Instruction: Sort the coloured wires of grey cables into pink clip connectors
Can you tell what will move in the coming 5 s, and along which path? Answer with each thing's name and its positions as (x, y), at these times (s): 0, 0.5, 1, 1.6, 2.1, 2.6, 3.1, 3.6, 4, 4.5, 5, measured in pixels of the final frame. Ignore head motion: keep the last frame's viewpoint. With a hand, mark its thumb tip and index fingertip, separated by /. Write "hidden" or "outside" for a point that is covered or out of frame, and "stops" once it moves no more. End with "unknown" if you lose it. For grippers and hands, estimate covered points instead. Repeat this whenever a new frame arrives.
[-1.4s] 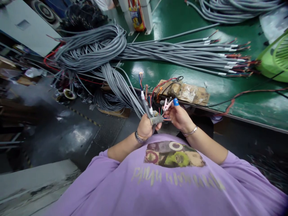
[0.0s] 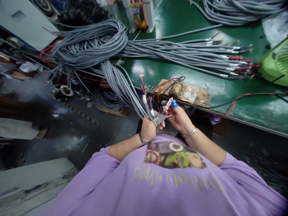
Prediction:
bunch of grey cables with coloured wire ends: (146, 108) (148, 109) (146, 110) (146, 110) (148, 109) (151, 110) (144, 112) (148, 110) (149, 111) (146, 114) (158, 119)
left hand: (164, 115)/(162, 122) (166, 115)/(164, 122) (164, 117)/(162, 124) (164, 115)/(162, 122) (165, 114)/(163, 121) (166, 115)/(162, 121) (161, 117)/(161, 125) (163, 113)/(162, 120) (163, 116)/(162, 122) (162, 119)/(160, 126) (170, 126)/(163, 129)
right hand: (172, 100)/(167, 106) (177, 96)/(166, 105) (180, 97)/(167, 106) (173, 100)/(167, 107) (174, 97)/(165, 105) (173, 97)/(168, 103) (176, 97)/(168, 105) (175, 98)/(164, 106) (173, 98)/(166, 104) (173, 110)/(164, 115) (163, 118)/(164, 119)

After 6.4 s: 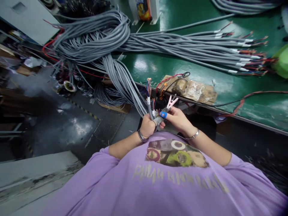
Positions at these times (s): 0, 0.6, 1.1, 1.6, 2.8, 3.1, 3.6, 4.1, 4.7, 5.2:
bunch of grey cables with coloured wire ends: (149, 109) (145, 108) (143, 106) (152, 103) (152, 106) (146, 108) (148, 105) (150, 106) (147, 108) (152, 113)
left hand: (163, 117)/(162, 123) (162, 115)/(161, 121) (161, 114)/(160, 119) (170, 113)/(167, 120) (168, 113)/(167, 120) (164, 114)/(164, 121) (166, 110)/(166, 117) (165, 112)/(166, 119) (164, 114)/(165, 121) (167, 119)/(165, 126)
right hand: (160, 114)/(164, 115) (163, 112)/(168, 117) (178, 102)/(174, 108) unknown

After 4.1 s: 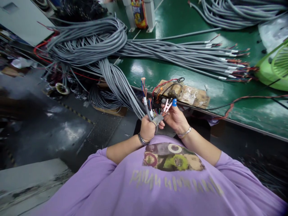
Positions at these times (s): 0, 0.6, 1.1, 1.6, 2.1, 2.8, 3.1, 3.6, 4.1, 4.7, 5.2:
bunch of grey cables with coloured wire ends: (146, 110) (143, 112) (148, 117) (150, 116) (148, 114) (142, 111) (139, 110) (145, 106) (145, 109) stops
left hand: (162, 115)/(162, 122) (160, 117)/(161, 125) (163, 122)/(162, 130) (164, 122)/(161, 127) (162, 122)/(160, 128) (159, 118)/(159, 124) (159, 118)/(158, 124) (165, 116)/(162, 122) (163, 119)/(161, 125) (163, 116)/(163, 123) (162, 117)/(162, 124)
right hand: (174, 98)/(162, 107) (177, 99)/(164, 106) (164, 118)/(165, 119) (164, 117)/(163, 119) (160, 119)/(163, 120) (159, 114)/(163, 117) (172, 103)/(169, 110) (174, 97)/(163, 106) (179, 97)/(164, 107) (176, 98)/(164, 106) (177, 97)/(165, 104)

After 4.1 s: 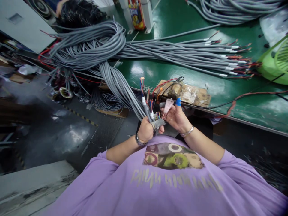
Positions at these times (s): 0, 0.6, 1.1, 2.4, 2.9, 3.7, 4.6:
bunch of grey cables with coloured wire ends: (146, 110) (146, 110) (146, 110) (151, 115) (145, 115) (155, 123) (145, 120)
left hand: (164, 119)/(162, 125) (164, 116)/(164, 123) (163, 117)/(163, 124) (163, 115)/(160, 119) (160, 117)/(157, 124) (167, 130)/(164, 124) (158, 122)/(159, 126)
right hand: (179, 97)/(165, 107) (176, 97)/(165, 106) (177, 96)/(165, 104) (174, 97)/(165, 103) (183, 99)/(170, 106) (162, 130)/(165, 126) (160, 127)/(162, 127)

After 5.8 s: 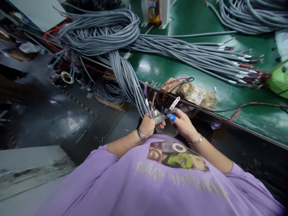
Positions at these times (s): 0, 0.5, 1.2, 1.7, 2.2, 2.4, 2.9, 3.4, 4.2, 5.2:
left hand: (167, 115)/(163, 121) (167, 115)/(163, 121) (166, 116)/(162, 122) (164, 114)/(160, 120) stops
right hand: (167, 116)/(167, 115) (164, 111)/(168, 115) (163, 111)/(164, 114) (164, 110)/(165, 114) (163, 113)/(166, 116) (164, 113)/(167, 115) (164, 117)/(167, 119) (166, 114)/(168, 115) (165, 112)/(167, 112) (172, 109)/(170, 114)

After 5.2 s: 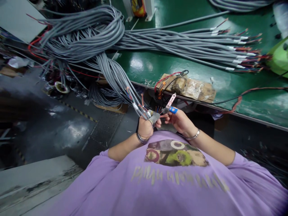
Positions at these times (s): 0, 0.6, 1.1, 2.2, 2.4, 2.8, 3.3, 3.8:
bunch of grey cables with coloured wire ends: (140, 111) (140, 111) (143, 106) (146, 108) (145, 109) (148, 108) (146, 109) (145, 107)
left hand: (159, 114)/(158, 118) (159, 113)/(158, 117) (164, 116)/(161, 118) (168, 118)/(163, 122) (168, 117)/(164, 122) (169, 114)/(165, 119) (167, 116)/(164, 121) (167, 113)/(163, 117)
right hand: (169, 108)/(168, 113) (164, 113)/(168, 115) (175, 97)/(168, 105) (182, 92)/(168, 102) (177, 95)/(170, 101) (180, 93)/(170, 103) (182, 91)/(168, 100) (177, 94)/(168, 100)

